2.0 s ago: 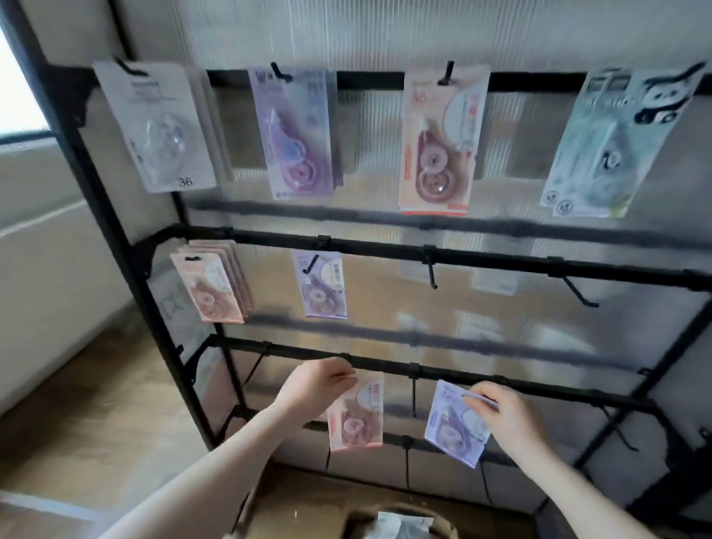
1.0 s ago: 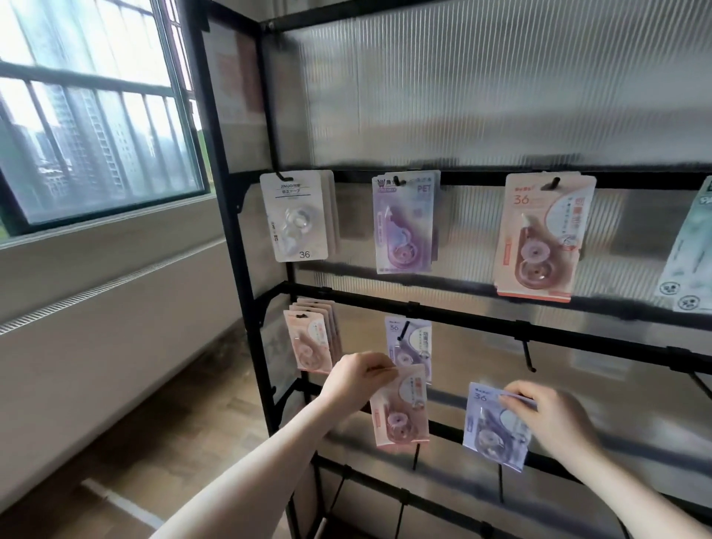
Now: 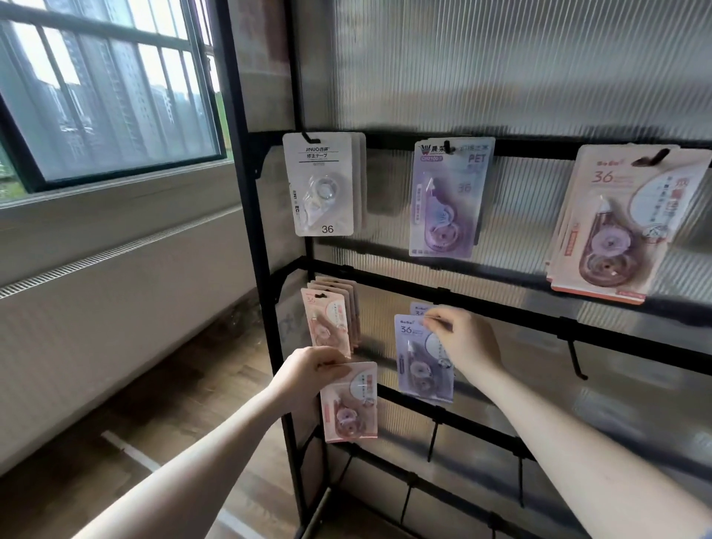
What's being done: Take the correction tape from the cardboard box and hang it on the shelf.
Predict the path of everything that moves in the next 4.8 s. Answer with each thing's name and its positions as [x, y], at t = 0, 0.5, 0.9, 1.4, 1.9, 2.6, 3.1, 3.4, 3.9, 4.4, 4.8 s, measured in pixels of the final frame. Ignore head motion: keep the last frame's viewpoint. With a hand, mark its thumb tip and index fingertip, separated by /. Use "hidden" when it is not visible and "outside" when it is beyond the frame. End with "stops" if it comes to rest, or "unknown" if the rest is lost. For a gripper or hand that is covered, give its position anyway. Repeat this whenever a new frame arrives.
pink correction tape pack: [349, 402] [357, 409] [364, 410] [379, 414] [468, 430] [583, 412] [569, 418] [568, 383] [566, 381] [566, 381] hidden
small purple correction tape pack: [424, 358] [430, 364] [429, 347] [434, 346] [434, 346] [434, 346] [434, 346] [434, 346] [434, 346] [434, 346] hidden
left hand: [347, 370]/[349, 363] [354, 377]/[354, 369] [361, 374]/[362, 369] [378, 375]/[379, 371] [470, 389]/[464, 391] [582, 372]/[582, 360] [561, 364]/[564, 359] [557, 348]/[559, 345] [535, 366]/[527, 339] [483, 515]/[474, 477] outside
right hand: [424, 319]/[422, 318] [439, 322]/[428, 315] [439, 312]/[431, 307] [465, 326]/[465, 309] [565, 398]/[559, 374] [707, 454]/[702, 426] [669, 446]/[667, 422] [655, 447]/[656, 421] [655, 462]/[653, 436] outside outside

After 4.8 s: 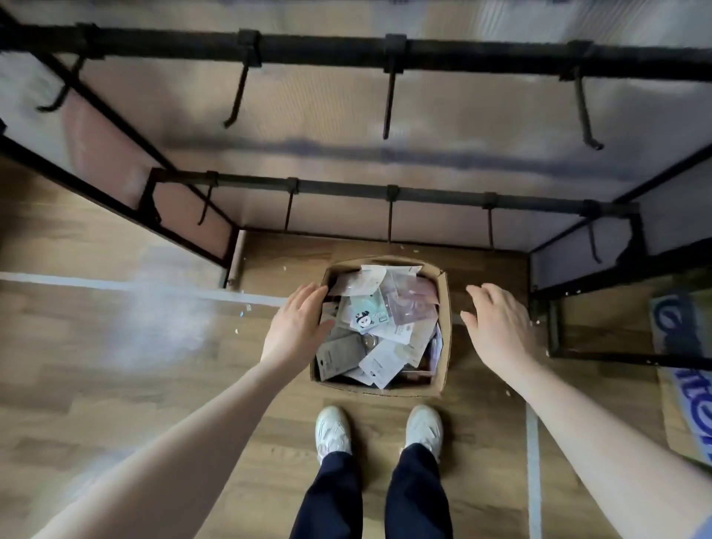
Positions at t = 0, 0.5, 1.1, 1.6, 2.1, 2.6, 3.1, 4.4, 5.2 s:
small purple correction tape pack: [407, 306] [407, 306] [407, 306] [406, 308] [379, 316] [368, 314] [353, 291] hidden hidden
purple PET correction tape pack: [414, 289] [414, 289] [414, 289] [414, 289] [414, 289] [425, 297] [418, 288] outside hidden
left hand: [331, 316]/[323, 282] [351, 338]/[341, 316] [397, 315]/[390, 314] [388, 311]/[386, 317] [355, 313]/[349, 322] [348, 310]/[350, 316] [336, 283]/[333, 288] unknown
right hand: [466, 310]/[471, 288] [437, 327]/[442, 314] [454, 340]/[460, 325] [452, 328]/[457, 311] [427, 307]/[395, 285] [426, 298]/[425, 294] [424, 261]/[423, 266] unknown

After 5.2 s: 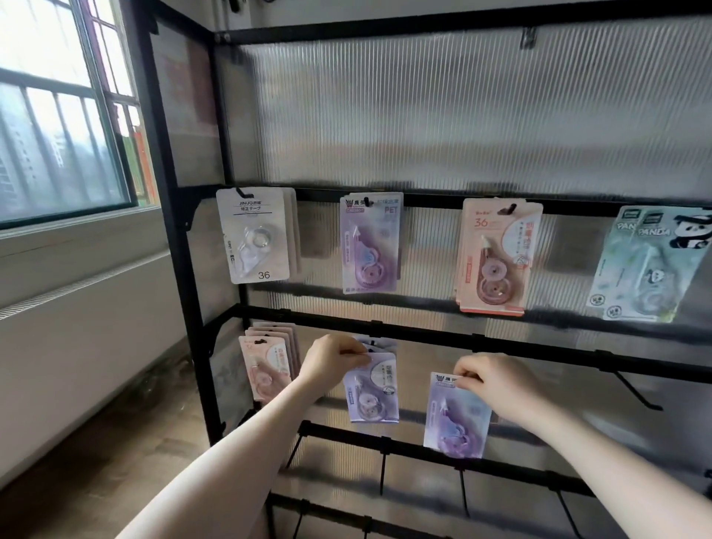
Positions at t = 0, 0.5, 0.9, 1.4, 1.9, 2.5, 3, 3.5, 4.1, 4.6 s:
purple PET correction tape pack: [457, 416] [449, 408] [450, 400] [424, 336] [378, 254] [364, 256] [362, 248] [351, 248] stops
left hand: [368, 358]/[367, 357] [356, 356]/[364, 351] [359, 347]/[374, 343] [322, 343]/[326, 325] [280, 358]/[278, 339] [292, 371]/[290, 356] [312, 373]/[306, 359] [348, 368]/[332, 340] [428, 424]/[410, 385] [458, 504]/[442, 462]
right hand: [454, 376]/[456, 381] [445, 368]/[447, 375] [443, 359]/[446, 366] [419, 290]/[417, 295] [374, 199]/[371, 202] [368, 189]/[359, 196] [380, 193]/[371, 179] [418, 288]/[418, 261] [537, 384]/[545, 357] [574, 493]/[580, 469]

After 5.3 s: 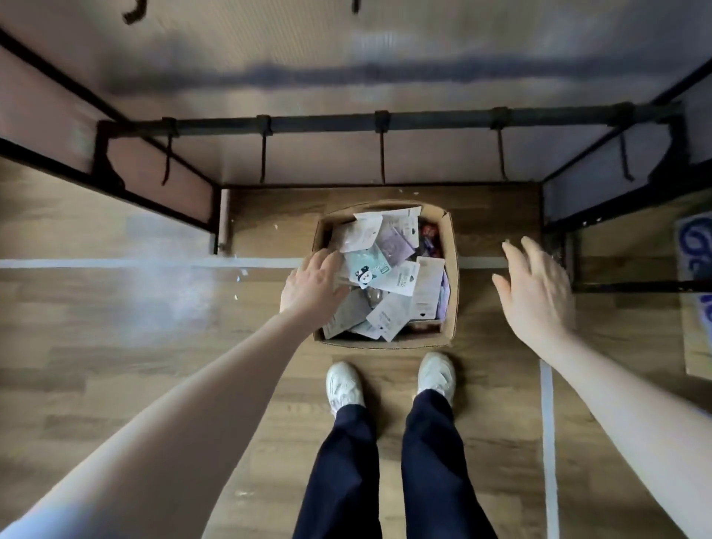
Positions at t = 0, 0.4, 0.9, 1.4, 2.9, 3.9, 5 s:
green panda correction tape pack: [366, 264] [366, 264] [366, 264] [379, 259] [384, 270] [344, 240] hidden
pink correction tape pack: [397, 278] [397, 278] [397, 278] [400, 278] [417, 288] [428, 264] hidden
left hand: [346, 281]/[335, 244] [355, 298]/[349, 270] [374, 288]/[361, 261] [358, 292]/[371, 260] [391, 266]/[404, 253] [354, 219]/[349, 226] unknown
right hand: [500, 279]/[512, 249] [446, 301]/[451, 276] [424, 284]/[419, 267] [410, 282]/[425, 265] [426, 293]/[432, 283] [451, 256]/[458, 228] unknown

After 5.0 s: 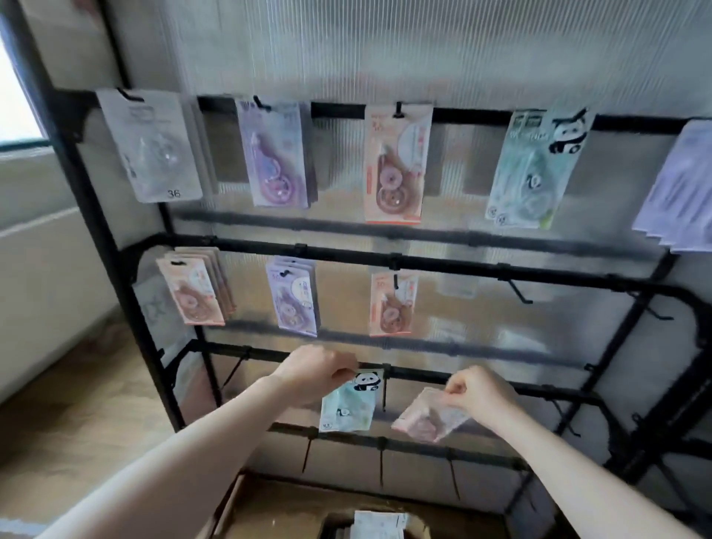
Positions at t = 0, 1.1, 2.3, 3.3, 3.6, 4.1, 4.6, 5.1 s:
green panda correction tape pack: [350, 400] [329, 344] [337, 318] [447, 285] [540, 240] [544, 170] [550, 176] [543, 173]
pink correction tape pack: [431, 416] [408, 316] [392, 305] stops
left hand: [352, 364]/[350, 369] [324, 299]/[325, 298] [331, 278]/[330, 277] [461, 239]/[452, 245] [563, 179]/[551, 182] [569, 101]/[564, 107] [572, 102]/[578, 106] [553, 116]/[559, 104]
right hand: [438, 396]/[445, 405] [406, 282]/[404, 285] [401, 271]/[392, 268] [581, 286]/[576, 277] [631, 284]/[621, 276] [601, 266]/[587, 253] [592, 270]/[578, 261] [593, 274]/[580, 265]

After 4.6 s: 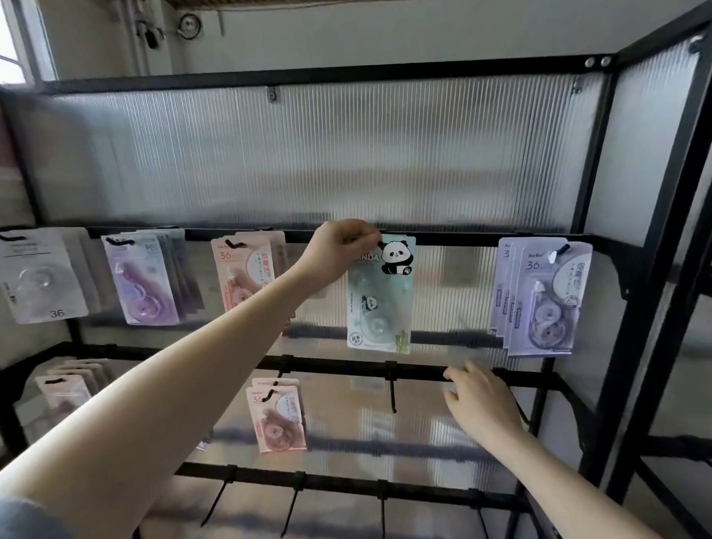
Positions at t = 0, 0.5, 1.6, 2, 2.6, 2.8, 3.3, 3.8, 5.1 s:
left hand: [375, 235]/[381, 239] [369, 245]/[375, 234] [212, 464]/[199, 420] [180, 488]/[175, 446] outside/[207, 501] outside outside outside outside
right hand: [445, 377]/[439, 366] [448, 381]/[442, 370] [345, 448]/[349, 417] [304, 512]/[318, 474] outside/[314, 518] outside outside outside outside

